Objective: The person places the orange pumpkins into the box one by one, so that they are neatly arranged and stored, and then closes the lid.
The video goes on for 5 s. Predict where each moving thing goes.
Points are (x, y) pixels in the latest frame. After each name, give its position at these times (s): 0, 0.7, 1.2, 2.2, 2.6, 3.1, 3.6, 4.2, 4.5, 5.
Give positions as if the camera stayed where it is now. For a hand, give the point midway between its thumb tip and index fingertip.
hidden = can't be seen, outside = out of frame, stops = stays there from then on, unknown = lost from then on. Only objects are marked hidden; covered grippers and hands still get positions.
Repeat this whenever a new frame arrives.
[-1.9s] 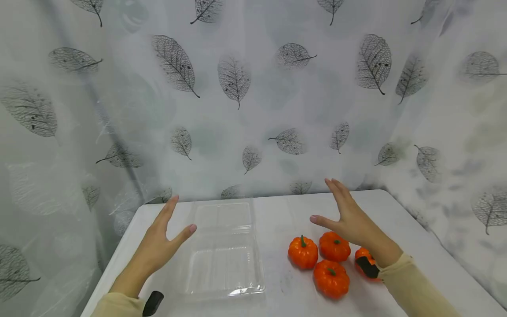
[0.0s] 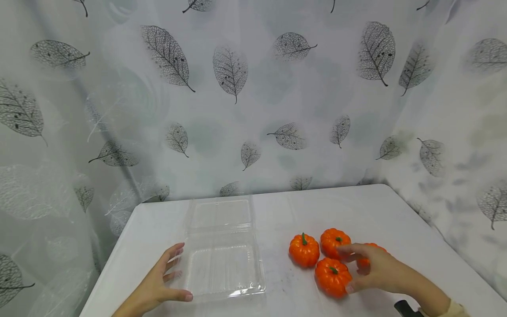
small orange pumpkin: (333, 277) (333, 277) (334, 277) (316, 274) (295, 267) (262, 255) (234, 242) (217, 249) (215, 254) (213, 258)
right hand: (343, 267) (340, 275) (336, 277) (322, 271) (300, 264) (268, 252) (242, 240) (223, 249) (220, 255) (219, 259)

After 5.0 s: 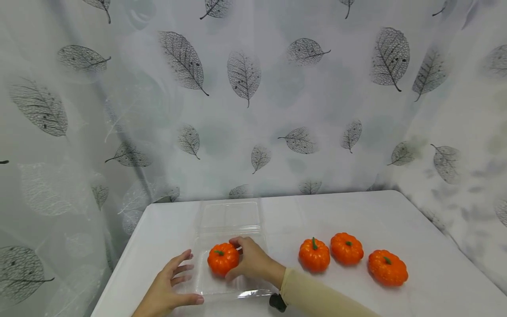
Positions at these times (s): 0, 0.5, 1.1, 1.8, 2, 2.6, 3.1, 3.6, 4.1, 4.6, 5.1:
small orange pumpkin: (223, 260) (223, 261) (221, 261) (213, 257) stops
right hand: (229, 260) (234, 258) (232, 273) (223, 271) (221, 271) (263, 245) (301, 231) (307, 239) (311, 248) (315, 254) (317, 256)

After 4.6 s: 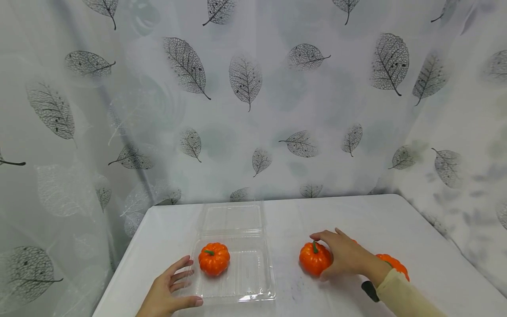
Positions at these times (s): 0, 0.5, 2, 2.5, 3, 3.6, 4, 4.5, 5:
small orange pumpkin: (315, 259) (315, 258) (276, 253) (261, 237) (250, 248) (245, 256) stops
right hand: (316, 257) (317, 259) (282, 251) (269, 238) (258, 248) (252, 257) (252, 260) (253, 260) (253, 255)

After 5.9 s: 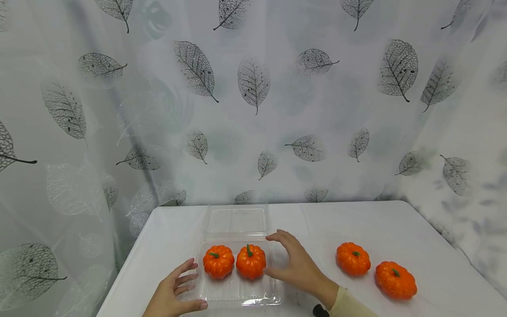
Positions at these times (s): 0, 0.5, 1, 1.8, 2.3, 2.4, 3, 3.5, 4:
small orange pumpkin: (353, 259) (353, 259) (353, 259) (353, 259) (353, 259) (353, 259) (351, 258) (341, 253) (324, 253)
right hand: (266, 254) (296, 252) (342, 237) (353, 252) (357, 260) (359, 261) (356, 261) (345, 256) (327, 252)

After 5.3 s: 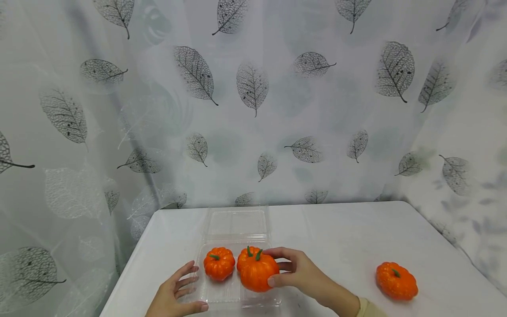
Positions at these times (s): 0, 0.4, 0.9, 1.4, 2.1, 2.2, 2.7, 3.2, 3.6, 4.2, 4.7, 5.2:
small orange pumpkin: (259, 272) (241, 272) (225, 281) (222, 285) (218, 287) stops
right hand: (267, 264) (250, 265) (234, 275) (230, 278) (227, 284) (228, 284) (228, 284) (226, 285) (226, 287) (228, 287) (244, 289) (289, 277)

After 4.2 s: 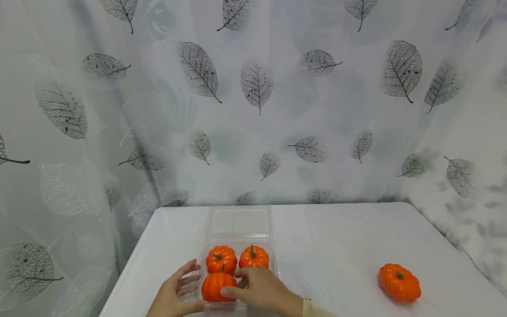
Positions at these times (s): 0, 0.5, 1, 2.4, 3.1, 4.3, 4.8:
small orange pumpkin: (399, 283) (399, 283) (399, 283) (399, 283) (399, 283) (394, 282) (380, 275)
right hand: (230, 287) (247, 289) (293, 278) (404, 255) (402, 275) (395, 281) (381, 271)

